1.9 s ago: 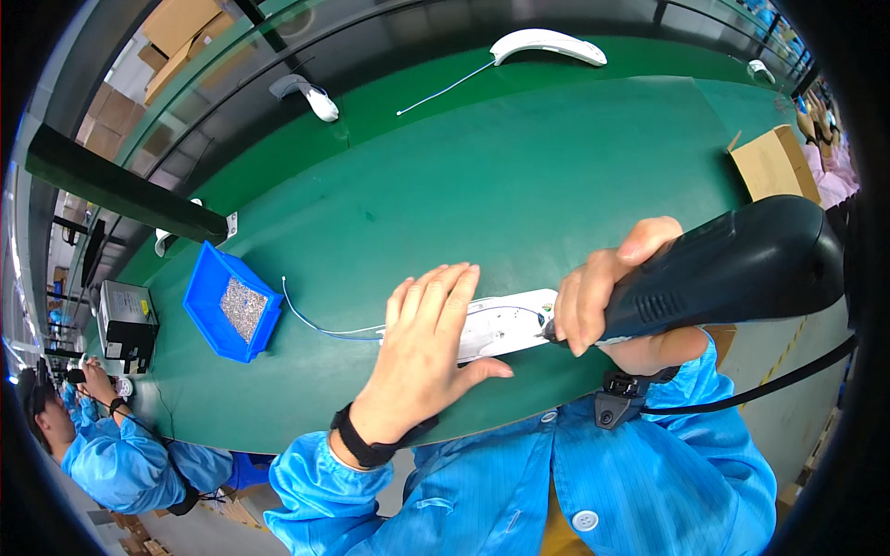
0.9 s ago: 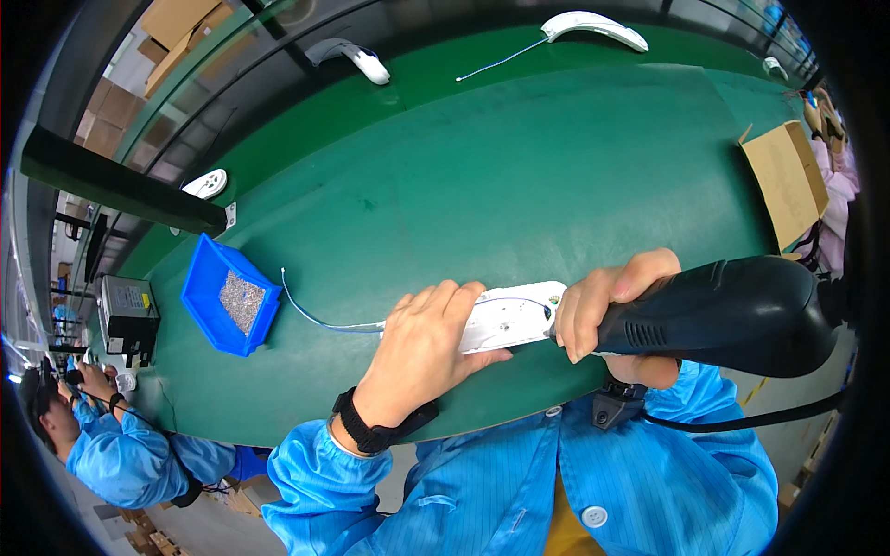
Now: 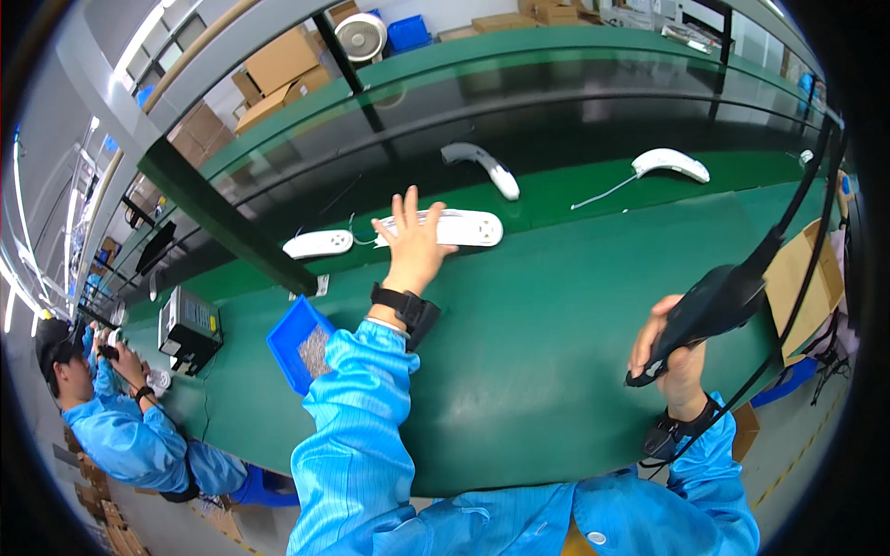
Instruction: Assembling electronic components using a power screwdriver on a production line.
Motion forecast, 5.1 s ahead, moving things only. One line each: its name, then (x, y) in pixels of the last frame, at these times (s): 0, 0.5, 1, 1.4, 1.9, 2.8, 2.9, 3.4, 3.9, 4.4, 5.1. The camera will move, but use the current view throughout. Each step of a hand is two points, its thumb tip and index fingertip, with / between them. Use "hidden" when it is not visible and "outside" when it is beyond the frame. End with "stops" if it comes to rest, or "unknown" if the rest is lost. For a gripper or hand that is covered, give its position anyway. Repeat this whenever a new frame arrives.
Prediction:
black power screwdriver: (702, 314) (631, 270) (631, 270) (631, 270) (631, 270) (623, 276) (623, 274) (607, 369) (565, 394) (571, 388) (592, 366)
white curved housing with wire: (438, 227) (538, 212) stops
white curved housing with wire: (485, 163) (485, 163) (518, 158) (677, 217) (559, 393) (520, 413) stops
left hand: (448, 251)/(440, 207) (411, 248)/(396, 209) (334, 359)/(323, 355) (328, 349)/(326, 349) (322, 345)/(319, 344) (437, 395)/(441, 386) (498, 421)/(504, 412) (530, 420)/(528, 416) (501, 422)/(504, 397) (308, 365)/(297, 364) (287, 346)/(283, 349)
right hand: (691, 361)/(660, 302) (589, 217)/(574, 212) (545, 185)/(545, 163) (713, 273)/(706, 248) (625, 403)/(617, 383) (580, 322)/(576, 267) (596, 299)/(586, 255) (629, 411)/(569, 344) (620, 431)/(560, 355) (646, 417)/(583, 339) (629, 402)/(575, 338)

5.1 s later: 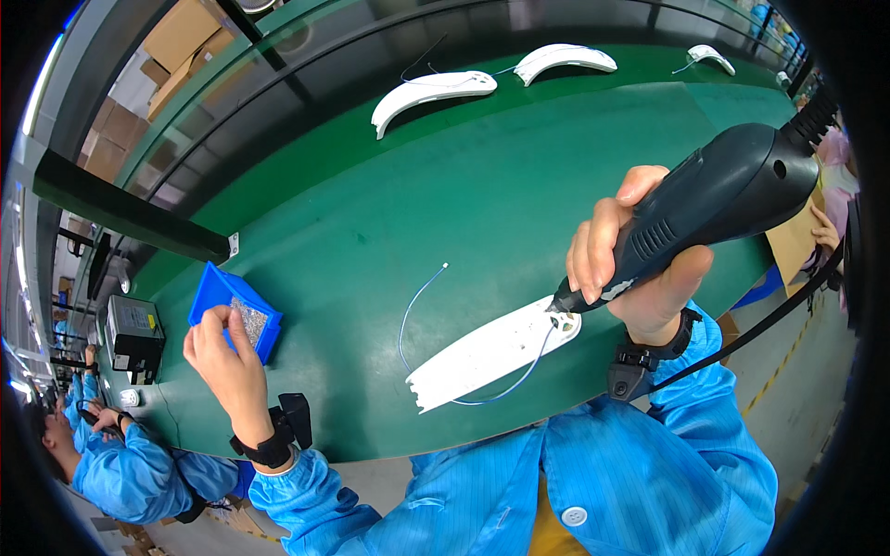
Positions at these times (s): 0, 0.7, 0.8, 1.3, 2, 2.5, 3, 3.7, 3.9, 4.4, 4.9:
black power screwdriver: (693, 211) (683, 200) (685, 202) (678, 198) (644, 170) (646, 165) (629, 174) (637, 197) (651, 208) (676, 232) (673, 277)
white curved housing with wire: (492, 352) (508, 358) (509, 359) (516, 355) (517, 360) (520, 356) (518, 360) (518, 358) (518, 354) (494, 348) (494, 348)
left hand: (226, 315)/(223, 321) (477, 347)/(469, 343) (478, 346)/(467, 342) (491, 340)/(478, 335) (493, 346)/(482, 342) (526, 357)/(512, 352) (521, 360)/(512, 353) (523, 358)/(515, 346) (523, 355)/(516, 335) (528, 349)/(520, 340) (527, 365)/(516, 349)
right hand: (728, 266)/(623, 191) (714, 261)/(605, 188) (710, 264)/(604, 190) (695, 262)/(599, 193) (669, 216)/(575, 175) (676, 219)/(575, 173) (670, 216)/(566, 174) (657, 257)/(574, 200) (667, 274)/(582, 203) (760, 286)/(644, 189) (732, 359)/(628, 252)

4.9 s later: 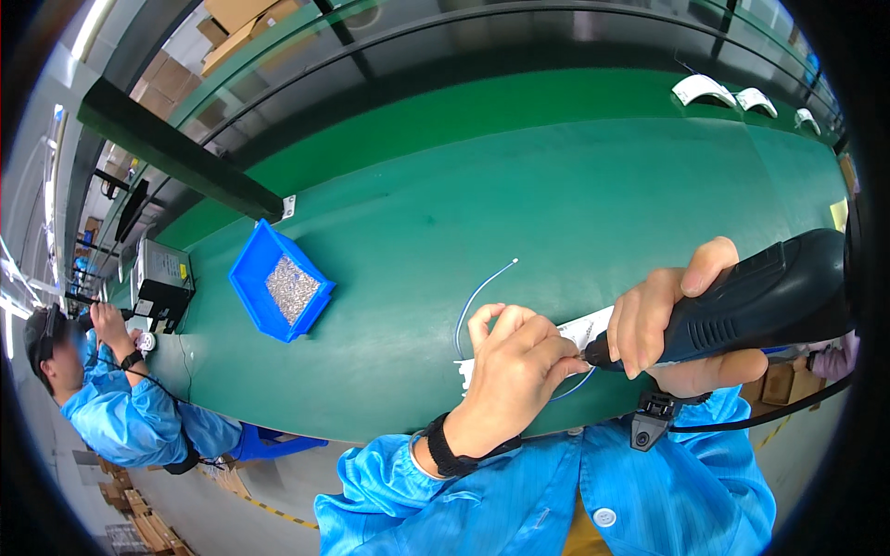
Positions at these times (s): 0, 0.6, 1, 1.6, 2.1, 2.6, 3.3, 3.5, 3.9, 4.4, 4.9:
black power screwdriver: (730, 303) (735, 290) (734, 300) (728, 307) (730, 302) (727, 311) (735, 325) (747, 332) (740, 311) (733, 333) (733, 303)
left hand: (574, 369)/(569, 351) (301, 296)/(291, 295) (282, 287)/(272, 289) (404, 303)/(403, 295) (545, 358)/(540, 355) (550, 358)/(542, 357) (585, 371)/(583, 354) (590, 384)/(584, 320) (568, 383)/(556, 315) (567, 381)/(557, 319) (560, 381)/(550, 311)
right hand: (761, 376)/(698, 278) (768, 363)/(694, 257) (743, 366)/(677, 275) (728, 359)/(665, 270) (727, 355)/(657, 260) (711, 353)/(641, 268) (772, 386)/(720, 298) (767, 390)/(713, 301) (757, 353)/(702, 270) (733, 391)/(689, 301) (750, 345)/(695, 265)

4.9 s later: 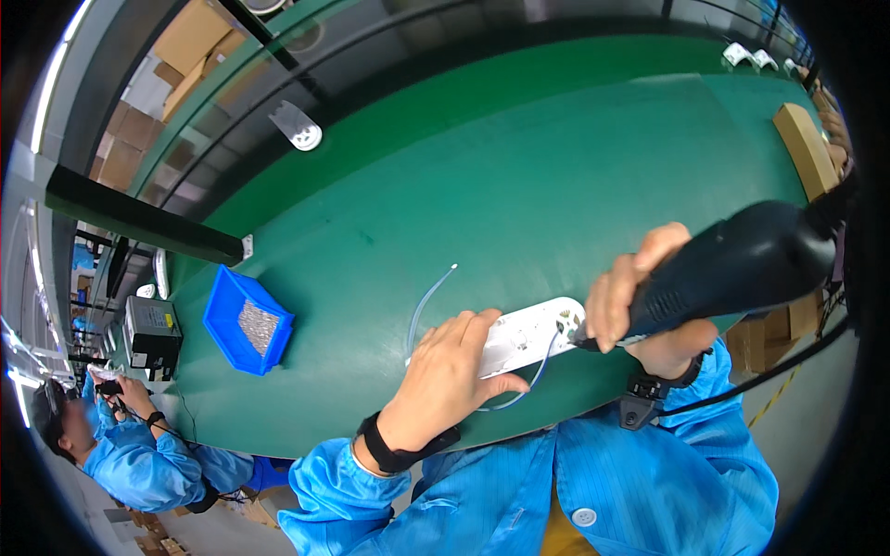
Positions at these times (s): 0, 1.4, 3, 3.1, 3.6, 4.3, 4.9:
black power screwdriver: (712, 274) (573, 194) (635, 243) (609, 205) (641, 220) (641, 312) (652, 295)
white curved housing with wire: (503, 342) (319, 170) stops
white curved housing with wire: (295, 125) (315, 119) (404, 364) stops
left hand: (520, 386)/(498, 317) (254, 335)/(253, 337) (256, 330)/(250, 334) (251, 333)/(246, 337) (213, 340)/(208, 337) (447, 389)/(444, 382) (256, 321)/(243, 299)
right hand: (715, 353)/(639, 255) (337, 132)/(357, 100) (541, 352)/(509, 257) (528, 293)/(505, 219) (561, 327)/(510, 240) (525, 444)/(435, 337) (537, 429)/(455, 303)

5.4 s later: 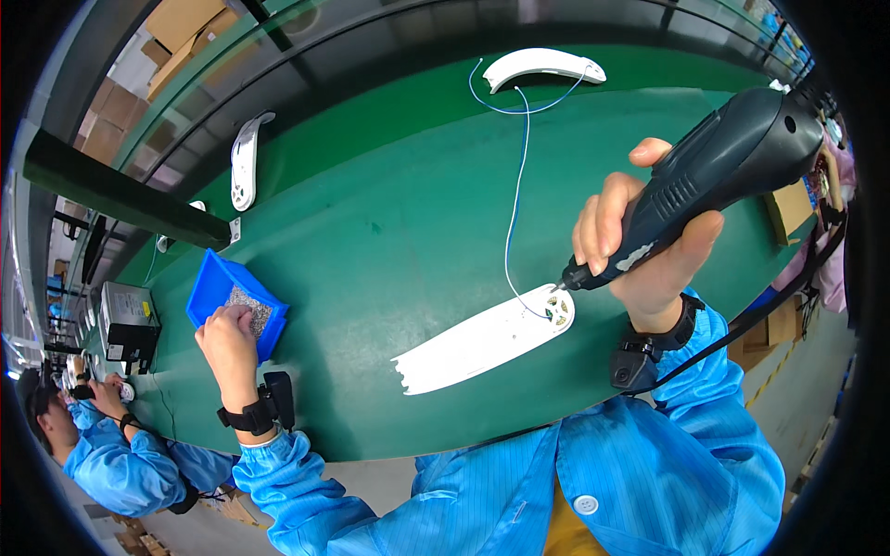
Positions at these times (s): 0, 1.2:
white curved housing with wire: (483, 341) (512, 332)
left hand: (249, 318)/(244, 316) (495, 320)/(486, 317)
right hand: (741, 230)/(625, 146) (678, 245)/(577, 171)

